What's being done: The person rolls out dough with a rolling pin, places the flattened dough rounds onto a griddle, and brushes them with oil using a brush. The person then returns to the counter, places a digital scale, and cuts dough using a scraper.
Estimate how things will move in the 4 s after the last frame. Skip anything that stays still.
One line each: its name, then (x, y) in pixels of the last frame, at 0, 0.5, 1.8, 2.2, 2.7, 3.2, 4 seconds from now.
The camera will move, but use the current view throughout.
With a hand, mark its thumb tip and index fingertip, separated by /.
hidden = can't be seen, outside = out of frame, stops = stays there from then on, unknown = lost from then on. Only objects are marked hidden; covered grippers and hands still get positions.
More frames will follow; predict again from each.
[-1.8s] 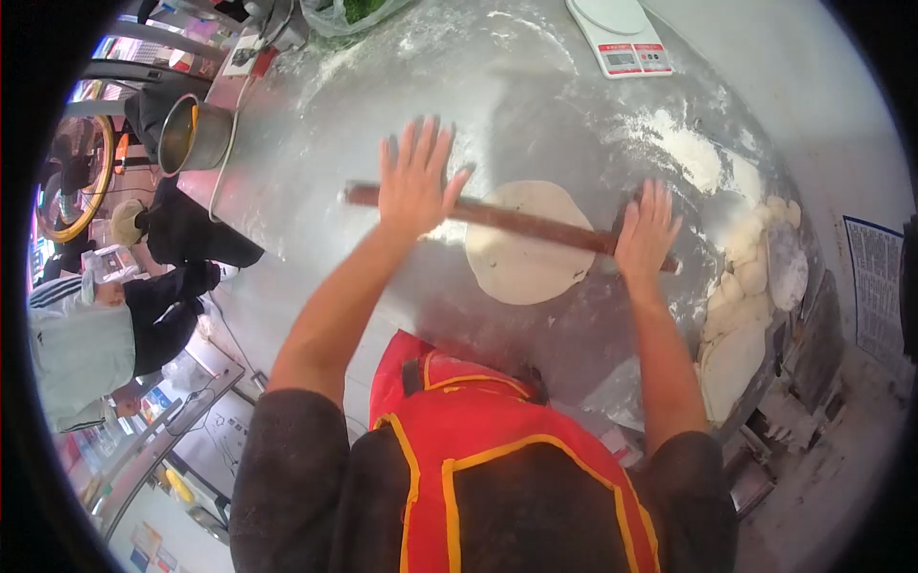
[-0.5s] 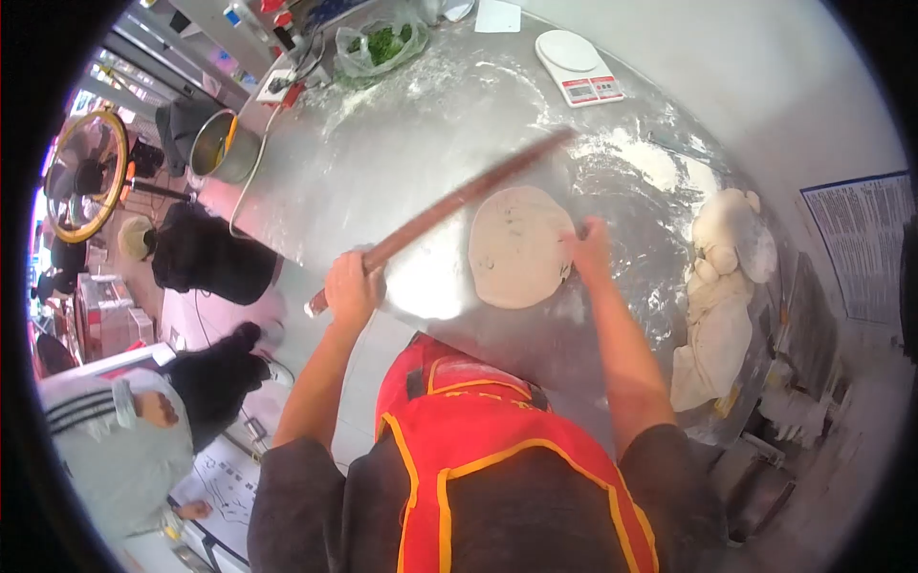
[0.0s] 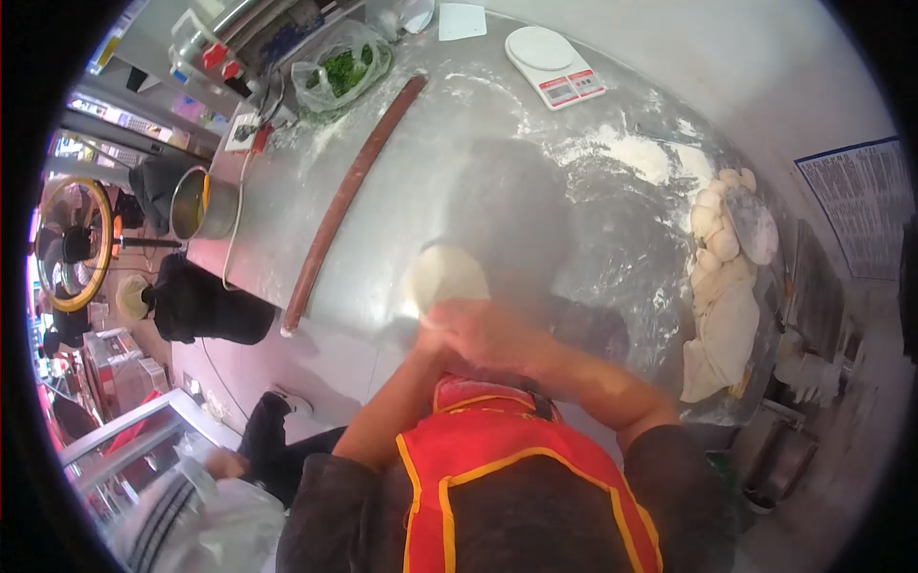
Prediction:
long wooden rolling pin: (341, 198) (341, 198) (318, 181) (495, 274) (527, 170) (510, 229) (462, 275)
flat dough round: (448, 284) (387, 258) (523, 244) (527, 231) stops
left hand: (447, 298)/(453, 287) (386, 229)/(404, 218) (306, 236)/(290, 225) (424, 289)/(425, 272) (488, 129)/(474, 97) (449, 219)/(439, 188) (404, 346)/(395, 323)
right hand: (454, 323)/(446, 303) (500, 201)/(512, 170) (509, 239)/(524, 202) (585, 275)/(594, 237) (632, 172)/(647, 151) (602, 267)/(617, 242) (513, 224)/(514, 193)

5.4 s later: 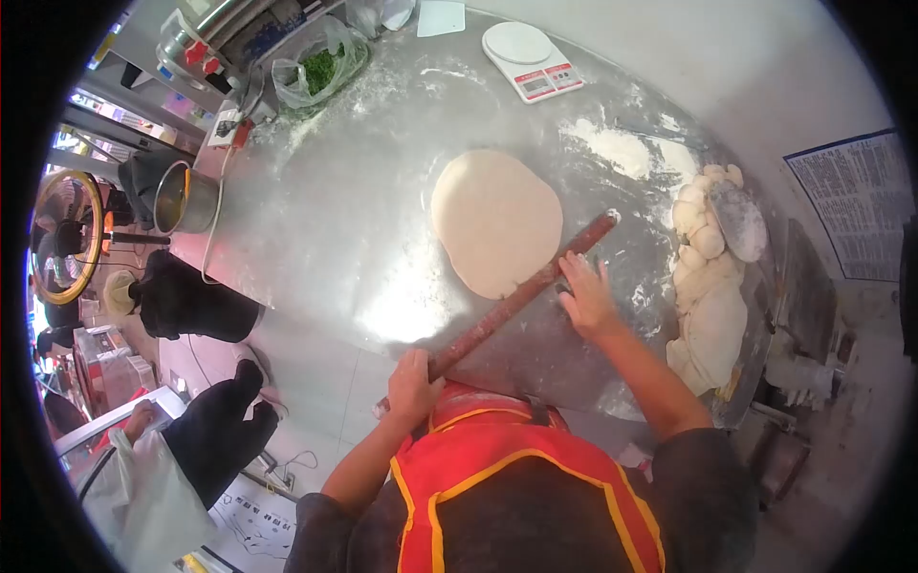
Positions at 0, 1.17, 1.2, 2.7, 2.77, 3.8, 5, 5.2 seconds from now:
long wooden rolling pin: (502, 312) (282, 144) (282, 144) (317, 153) (338, 176) (389, 241) (498, 293) (542, 248)
flat dough round: (496, 223) (481, 125) (477, 132) (488, 273) (487, 272) (481, 253) stops
left hand: (433, 374)/(426, 359) (421, 169)/(424, 161) (423, 184)/(424, 178) (288, 223)/(280, 220) (299, 250)/(291, 246) (322, 344)/(314, 334) (492, 289)/(486, 249) (577, 217)/(571, 178)
right hand: (562, 283)/(566, 251) (547, 160)/(535, 145) (540, 170)/(526, 158) (499, 258)/(519, 222) (508, 260)/(530, 225) (407, 189)/(405, 154) (574, 374)/(584, 351) (601, 347)/(616, 325)

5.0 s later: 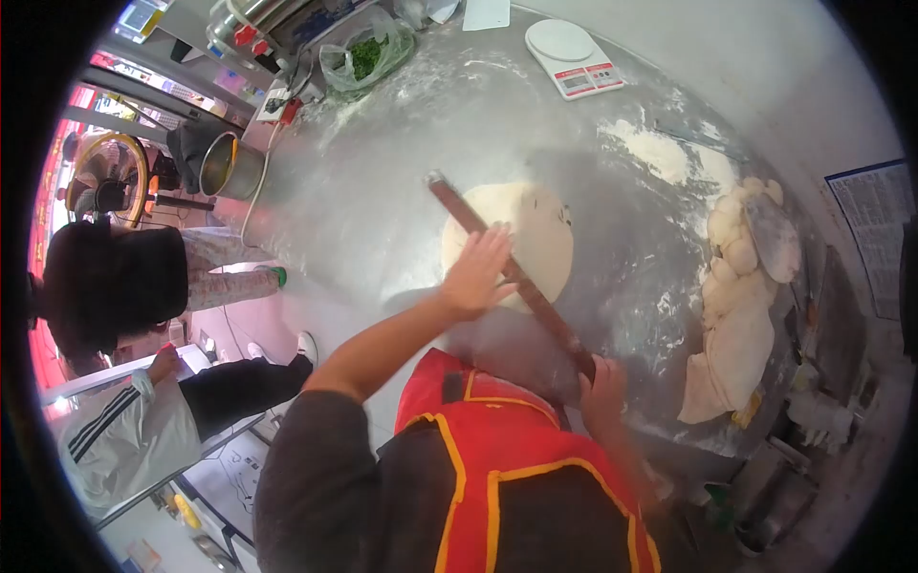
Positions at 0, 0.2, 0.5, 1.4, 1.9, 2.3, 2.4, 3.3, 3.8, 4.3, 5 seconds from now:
long wooden rolling pin: (519, 281) (568, 243) (533, 263) (442, 229) (367, 160) stops
flat dough round: (508, 246) (508, 246) (508, 246) (508, 246) (493, 227) (591, 215) (711, 277) (735, 339) (735, 340) (736, 341) (695, 302)
left hand: (514, 277)/(511, 237) (606, 215)/(603, 175) (537, 251)/(541, 215) (375, 260)/(367, 248) (454, 214)/(459, 199) (622, 233)/(621, 212) (739, 300)/(739, 265) (745, 380)/(762, 359) (744, 382)/(760, 359) (748, 368)/(760, 351) (719, 292)/(728, 298)
right hand: (588, 374)/(601, 352) (619, 351)/(637, 330) (588, 369)/(602, 342) (567, 281)/(591, 263) (480, 245)/(485, 228) (632, 331)/(639, 321) (748, 376)/(752, 368) (741, 387)/(741, 388) (751, 393)/(748, 388) (759, 380)/(753, 377) (696, 374)/(704, 351)

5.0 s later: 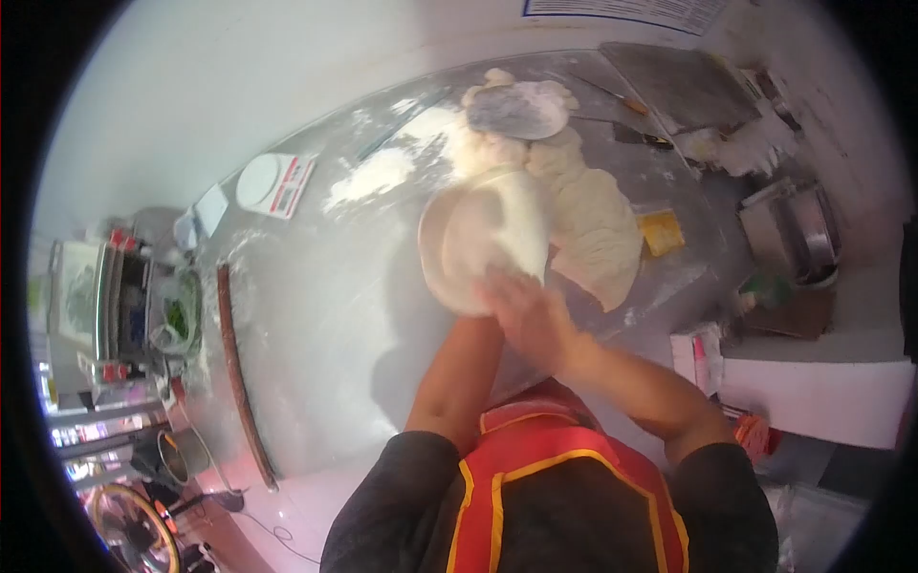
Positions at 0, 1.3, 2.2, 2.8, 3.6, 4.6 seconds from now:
flat dough round: (485, 241) outside outside outside hidden hidden
metal oil pot: (182, 454) (175, 455) (185, 526) outside outside outside
orange-handled oil brush: hidden (180, 435) (186, 510) outside outside outside
left hand: (492, 211)/(509, 204) outside outside outside unknown
right hand: (502, 303)/(487, 282) (184, 444)/(189, 435) (196, 524)/(196, 522) outside outside outside

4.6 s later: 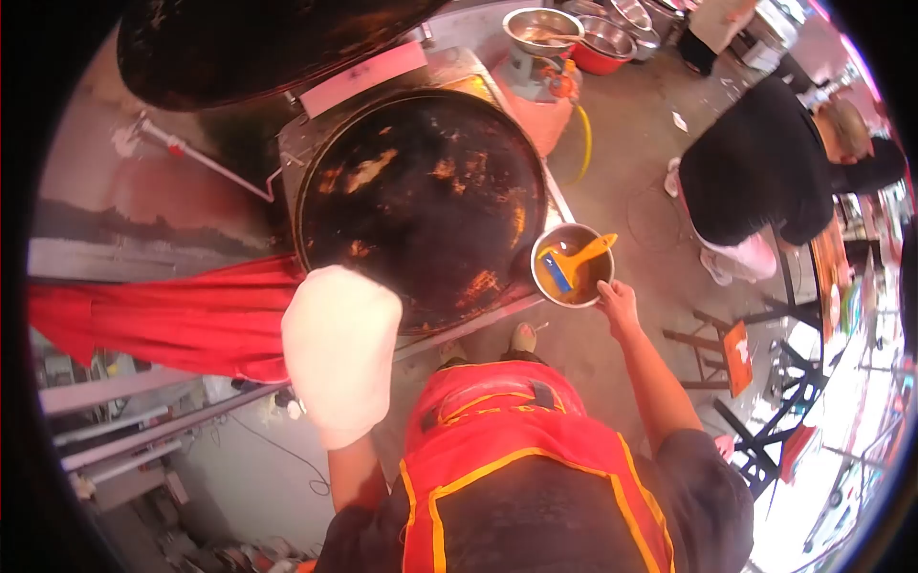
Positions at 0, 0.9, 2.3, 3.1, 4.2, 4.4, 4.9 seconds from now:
flat dough round: (341, 351) (322, 154) (373, 163) (350, 243) stops
flat dough round: hidden hidden hidden (381, 151) (446, 264) stops
metal oil pot: (572, 265) (554, 251) stops
orange-handled oil brush: (577, 259) (559, 245) stops
left hand: (326, 327)/(333, 312) (327, 123)/(314, 119) (341, 163)/(346, 152) (361, 204)/(360, 188) (416, 200)/(413, 189) (421, 184)/(418, 180) (400, 161)/(397, 157)
right hand: (599, 284)/(598, 293) (359, 148)/(344, 152) (373, 148)/(370, 144) (392, 175)/(384, 166) (443, 148)/(438, 145) (439, 141)/(433, 138) (417, 132)/(413, 131)

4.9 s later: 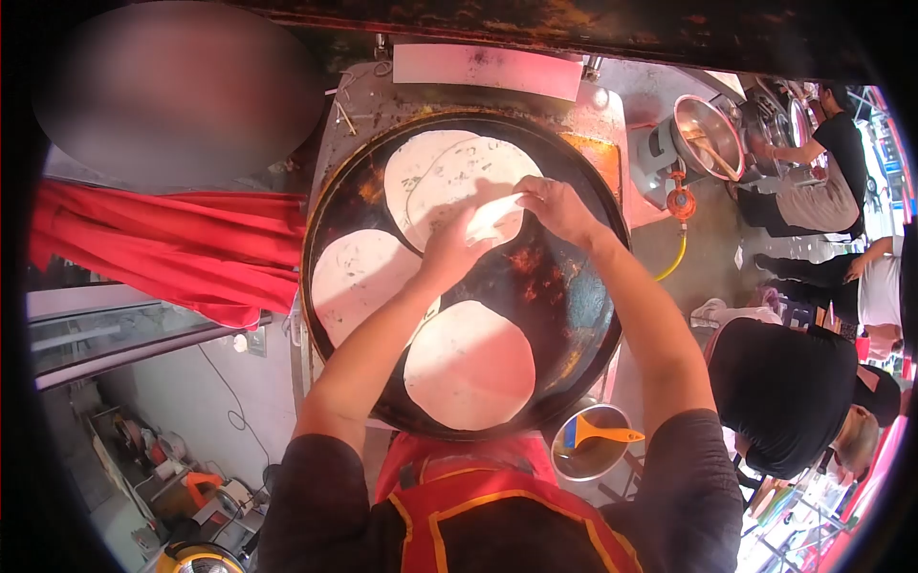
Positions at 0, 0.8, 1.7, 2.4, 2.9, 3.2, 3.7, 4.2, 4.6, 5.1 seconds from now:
flat dough round: (475, 196) (554, 270) (565, 273) stops
flat dough round: (425, 173) (451, 190) (454, 180) stops
orange-handled oil brush: (600, 433) (600, 433) (600, 433) (600, 433) (600, 433) (600, 433) (600, 433) (600, 433) (611, 450) (604, 463)
left hand: (482, 229)/(480, 219) (444, 208)/(422, 170) (539, 292)/(541, 244) (367, 348)/(343, 314) (382, 327)/(346, 291) (382, 320)/(347, 282) (440, 388)/(447, 343) (486, 433)/(490, 410) (545, 451)/(538, 447) (553, 450)/(549, 455)
right hand: (525, 207)/(520, 200) (449, 193)/(463, 155) (559, 258)/(575, 225) (456, 327)/(465, 287) (351, 282)/(343, 247) (354, 264)/(346, 230) (464, 351)/(491, 325) (615, 460)/(650, 450) (629, 442)/(636, 419) (599, 471)/(606, 456)

